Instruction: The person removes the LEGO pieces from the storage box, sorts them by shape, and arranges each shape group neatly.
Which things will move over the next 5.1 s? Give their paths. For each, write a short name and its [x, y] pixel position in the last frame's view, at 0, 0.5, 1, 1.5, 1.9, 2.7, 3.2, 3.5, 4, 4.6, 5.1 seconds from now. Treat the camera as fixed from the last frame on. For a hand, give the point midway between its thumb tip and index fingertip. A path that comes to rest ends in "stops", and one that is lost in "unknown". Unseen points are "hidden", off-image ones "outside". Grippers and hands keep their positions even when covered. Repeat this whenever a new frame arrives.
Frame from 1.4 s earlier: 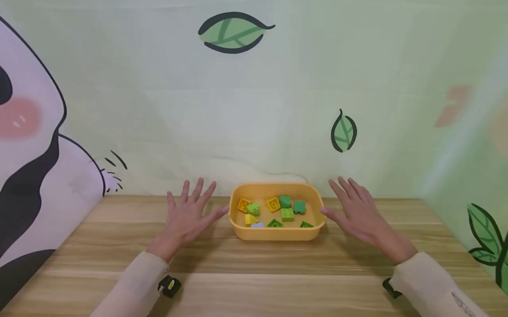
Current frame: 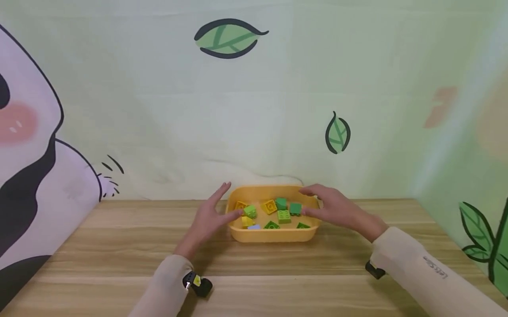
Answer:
light green square LEGO brick: [284, 216] [284, 216] [284, 216] [284, 216] [284, 216] [284, 216] [282, 211] [280, 210] [273, 212] [265, 222] [250, 234]
right hand: [294, 198] [287, 201] [280, 205] [277, 208] [277, 210] [277, 212] [276, 208] [274, 208] [268, 211] [261, 219] [246, 229]

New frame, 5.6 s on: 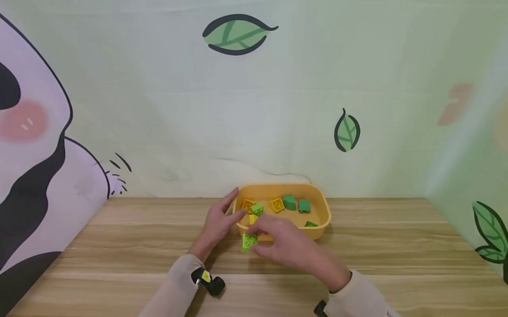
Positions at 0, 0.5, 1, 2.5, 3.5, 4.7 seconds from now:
light green square LEGO brick: [249, 242] [248, 249] [245, 258] [242, 264] stops
right hand: [246, 236] [245, 242] [240, 249] [237, 255] [243, 236] [265, 210]

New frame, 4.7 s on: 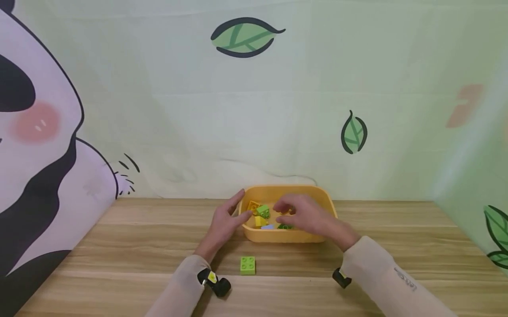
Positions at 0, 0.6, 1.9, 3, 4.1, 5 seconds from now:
light green square LEGO brick: [284, 226] [284, 226] [288, 224] [288, 212] [277, 219] [278, 236]
right hand: [271, 212] [276, 214] [278, 214] [275, 208] [272, 216] [272, 231]

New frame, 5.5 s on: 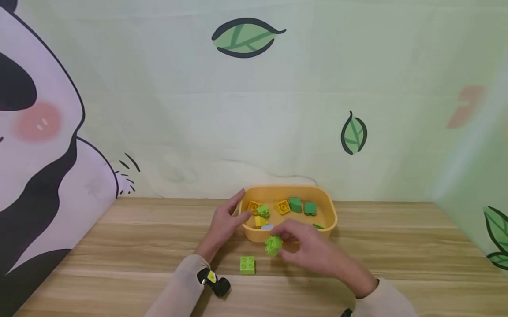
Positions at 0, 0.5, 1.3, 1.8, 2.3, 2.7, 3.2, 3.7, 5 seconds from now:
light green square LEGO brick: [274, 246] [272, 254] [271, 263] stops
right hand: [270, 238] [268, 248] [268, 256] [269, 258] [269, 258] [269, 259] [269, 257] [270, 250] [264, 211]

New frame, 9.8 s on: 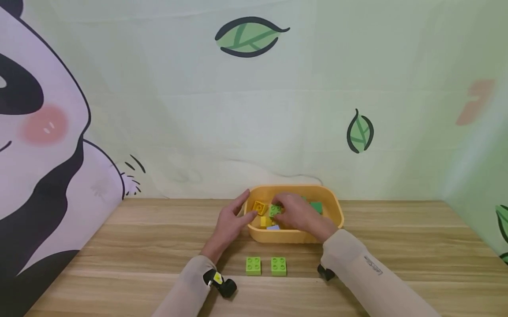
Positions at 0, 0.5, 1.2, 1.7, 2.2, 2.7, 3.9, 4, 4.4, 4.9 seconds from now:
light green square LEGO brick: [275, 211] [279, 208] [289, 209] [294, 215] [300, 223] [299, 234] [300, 254] [300, 255] [300, 260] [300, 262]
right hand: [268, 208] [272, 205] [282, 206] [287, 212] [291, 219] [292, 228] [292, 246] [291, 247] [291, 251] [292, 254]

